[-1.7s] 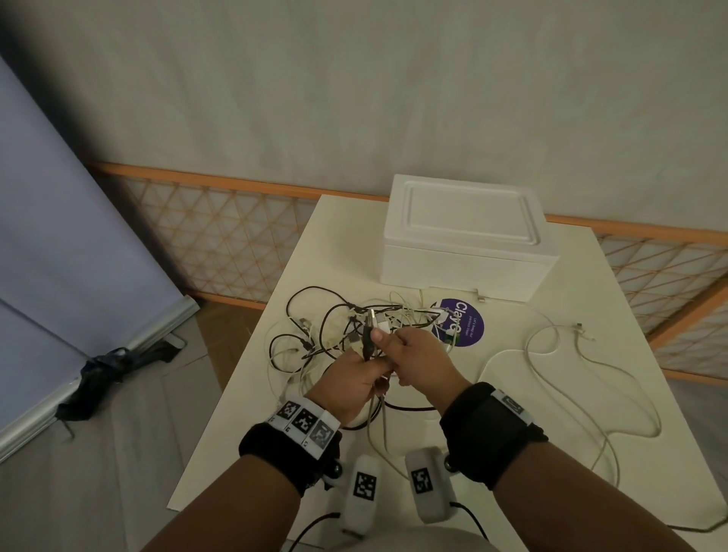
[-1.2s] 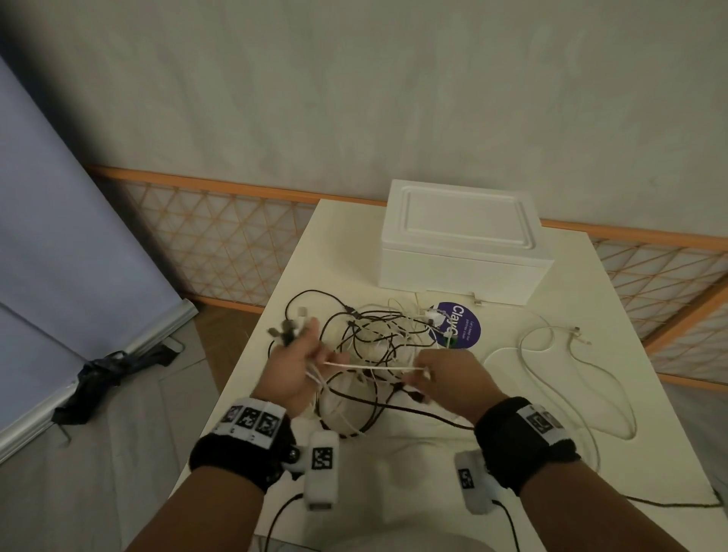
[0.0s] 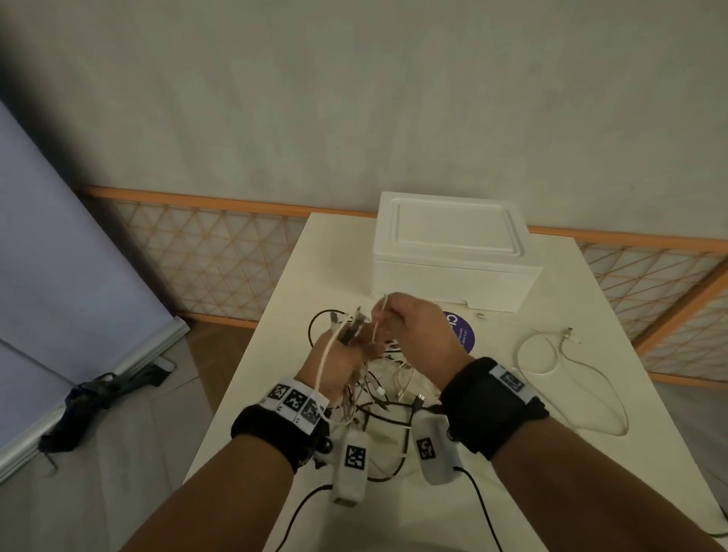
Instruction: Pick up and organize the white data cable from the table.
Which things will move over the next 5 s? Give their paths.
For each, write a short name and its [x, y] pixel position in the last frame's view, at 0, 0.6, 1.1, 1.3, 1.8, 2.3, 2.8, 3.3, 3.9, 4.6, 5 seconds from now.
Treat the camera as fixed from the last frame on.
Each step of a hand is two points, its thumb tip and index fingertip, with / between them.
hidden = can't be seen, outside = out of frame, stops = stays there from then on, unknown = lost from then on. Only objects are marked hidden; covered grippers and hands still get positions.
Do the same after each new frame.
bundle of black and white data cables: [347, 338] [337, 334] [331, 315] [335, 313] [318, 309] [348, 347] [334, 310] [305, 330] [279, 437] [326, 410] [326, 401]
tangled pile of black and white cables: [387, 376] [387, 376] [361, 350] [363, 350] [371, 340] [368, 343] [377, 356] [385, 363] stops
left hand: [383, 350]/[384, 340] [361, 341]/[351, 346] [353, 308]/[351, 307] [361, 305]/[358, 302] [337, 302]/[338, 293] [366, 350]/[363, 341] [355, 304]/[351, 310] [316, 301]/[322, 322] [281, 381]/[268, 396] [327, 363]/[331, 399] [343, 373]/[347, 389]
right hand: [383, 311]/[376, 320] [385, 298]/[393, 263] [359, 334]/[354, 323] [363, 334]/[351, 326] [384, 305]/[387, 325] [391, 260]/[383, 264] [394, 353]/[394, 359] [463, 319]/[463, 280] [449, 455]/[458, 465] [412, 401]/[421, 375] [419, 408]/[419, 402]

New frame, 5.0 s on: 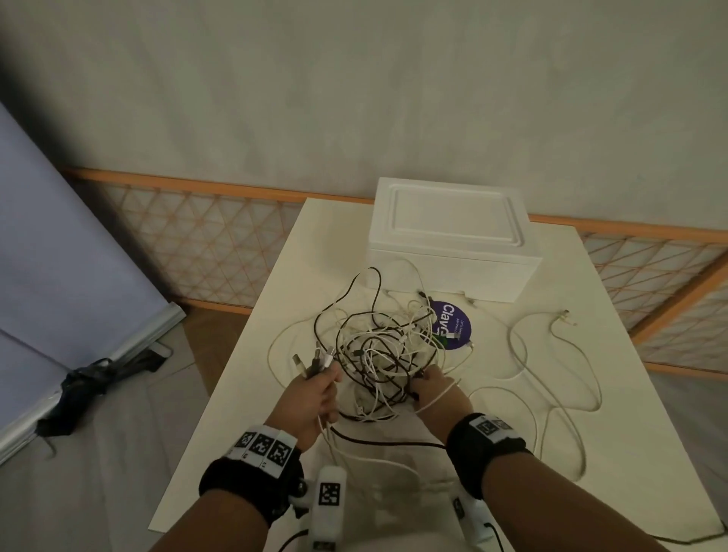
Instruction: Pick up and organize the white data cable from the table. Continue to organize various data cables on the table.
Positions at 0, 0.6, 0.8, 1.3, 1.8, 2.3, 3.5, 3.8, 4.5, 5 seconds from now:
bundle of black and white data cables: [318, 393] [302, 408] [305, 408] [303, 401] [302, 401] [332, 360] [314, 324] [284, 329] [282, 317] [316, 330]
tangled pile of black and white cables: [379, 351] [394, 311] [394, 324] [392, 290] [410, 340] [407, 340] [392, 345] [442, 326] [414, 362] [414, 362]
left hand: [336, 365]/[340, 380] [314, 369]/[317, 383] [318, 369]/[322, 383] [317, 370]/[326, 378] [310, 363]/[322, 372] [346, 324]/[356, 325] [319, 259]/[309, 296] [274, 261]/[269, 299] [270, 250]/[286, 278] [354, 294]/[354, 278]
right hand: [413, 399]/[413, 392] [483, 200]/[485, 192] [420, 302]/[413, 305] [403, 277]/[412, 282] [470, 309]/[474, 324] [423, 301]/[416, 288] [379, 387]/[388, 379] [422, 435]/[409, 355] [382, 343]/[379, 342] [357, 291]/[358, 292]

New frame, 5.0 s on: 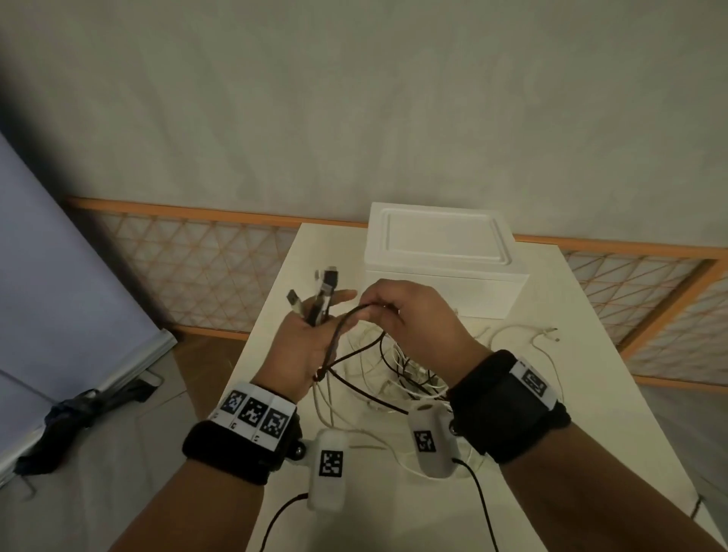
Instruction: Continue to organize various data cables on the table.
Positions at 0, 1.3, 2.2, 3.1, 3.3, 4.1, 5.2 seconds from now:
bundle of black and white data cables: [320, 347] [328, 378] [344, 410] [383, 393] [377, 387] [405, 374] [383, 396]
tangled pile of black and white cables: [409, 370] [409, 370] [417, 354] [421, 344] [441, 353] [464, 357] [450, 376]
left hand: [355, 312]/[355, 296] [316, 316]/[327, 366] [339, 344]/[338, 373] [391, 344]/[403, 348] [377, 339]/[386, 345] [433, 338]/[428, 344] [389, 337]/[400, 340]
right hand: [358, 309]/[358, 309] [332, 415]/[331, 361] [420, 384]/[425, 387] [406, 369]/[404, 373] [426, 385]/[436, 392] [424, 321]/[412, 314] [418, 361]/[422, 346]

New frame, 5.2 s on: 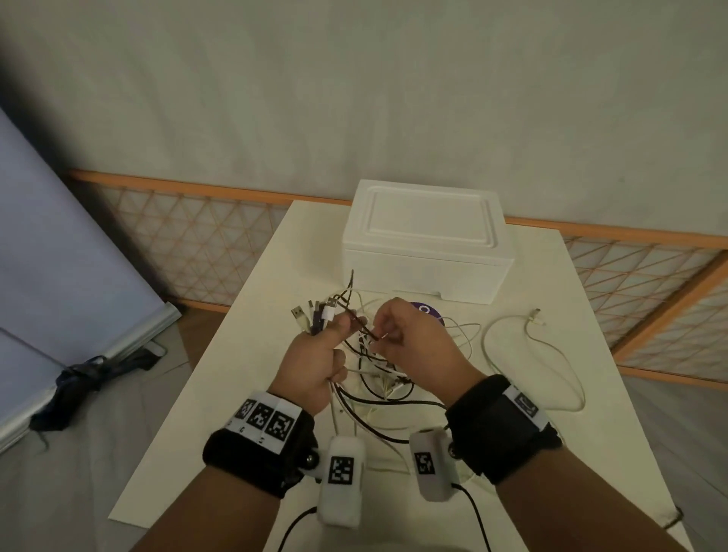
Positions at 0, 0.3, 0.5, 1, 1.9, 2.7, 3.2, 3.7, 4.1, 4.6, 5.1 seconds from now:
bundle of black and white data cables: [334, 376] [315, 360] [330, 374] [343, 347] [249, 352] [345, 370] [308, 354] [323, 366] [330, 352] [338, 357] [340, 355]
tangled pile of black and white cables: [384, 359] [382, 347] [388, 355] [383, 360] [386, 356] [380, 358] [386, 349] [397, 369] stops
left hand: [345, 317]/[357, 320] [314, 289]/[333, 286] [345, 311]/[360, 317] [367, 292]/[372, 291] [237, 293]/[247, 298] [359, 319]/[362, 312] [306, 295]/[312, 297] [324, 319]/[332, 321] [355, 322]/[359, 327] [357, 336]/[364, 321] [352, 330]/[370, 318]
right hand: [373, 343]/[376, 327] [401, 363]/[407, 370] [404, 333]/[411, 346] [388, 364]/[386, 358] [502, 368]/[505, 374] [367, 350]/[354, 317] [427, 373]/[420, 378] [451, 347]/[440, 340] [350, 341]/[345, 340] [353, 349]/[349, 356] [345, 351]/[338, 347]

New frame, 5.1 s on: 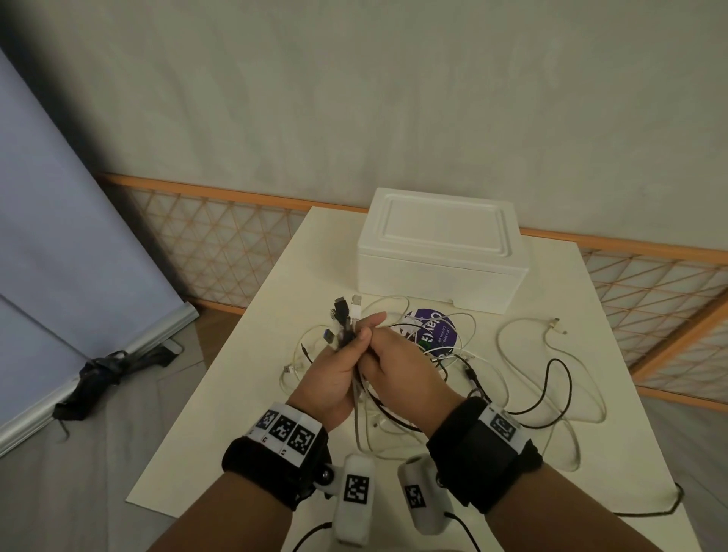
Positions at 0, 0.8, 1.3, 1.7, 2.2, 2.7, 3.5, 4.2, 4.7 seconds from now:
bundle of black and white data cables: [353, 353] [325, 406] [342, 450] [351, 421] [324, 396] [348, 412] [280, 404] [322, 372] [352, 472]
left hand: [365, 328]/[383, 319] [284, 327]/[295, 365] [297, 391]/[280, 406] [334, 353]/[340, 401] [218, 302]/[223, 346] [262, 309]/[260, 355] [249, 303]/[235, 345] [238, 256]/[238, 310] [271, 365]/[253, 401]
right hand: [358, 348]/[351, 345] [351, 432]/[351, 425] [512, 499]/[514, 464] [344, 464]/[354, 402] [454, 439]/[460, 434] [493, 476]/[512, 462] [548, 320]/[539, 300] [436, 418]/[438, 417] [623, 540]/[632, 515]

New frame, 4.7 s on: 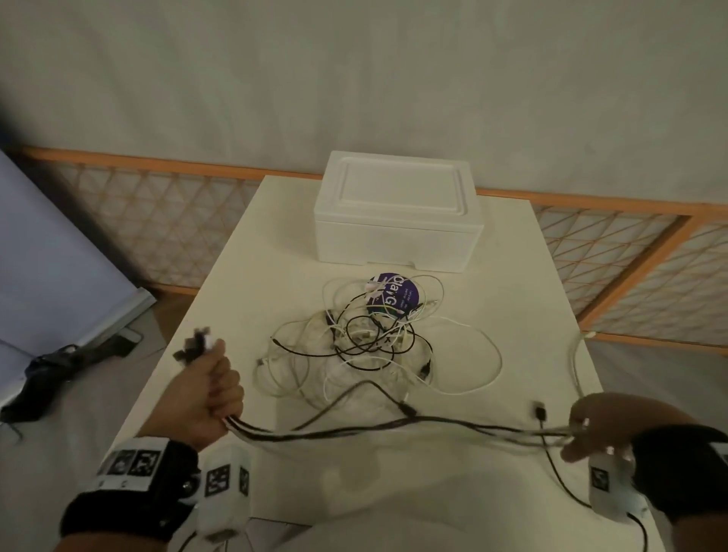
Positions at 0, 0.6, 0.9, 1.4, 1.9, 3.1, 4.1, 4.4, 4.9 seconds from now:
bundle of black and white data cables: [318, 434] [277, 437] [293, 425] [297, 362] [313, 361] [282, 395] [267, 428] [265, 400] [303, 373]
tangled pile of black and white cables: [364, 338] [358, 330] [354, 320] [353, 322] [353, 322] [353, 322] [353, 322] [351, 329] [317, 302]
left hand: [226, 339]/[209, 377] [285, 366]/[287, 391] [309, 358]/[325, 375] [283, 315]/[290, 311] [310, 302]/[332, 308] [258, 324]/[254, 356] [266, 369]/[268, 376] [266, 347]/[274, 370] [308, 331]/[310, 334]
right hand: [567, 461]/[574, 439] [367, 362]/[353, 346] [342, 346]/[342, 356] [435, 339]/[463, 357] [349, 321]/[353, 320] [372, 328]/[391, 305] [366, 374]/[367, 376] [345, 393]/[348, 393] [320, 328]/[324, 335]

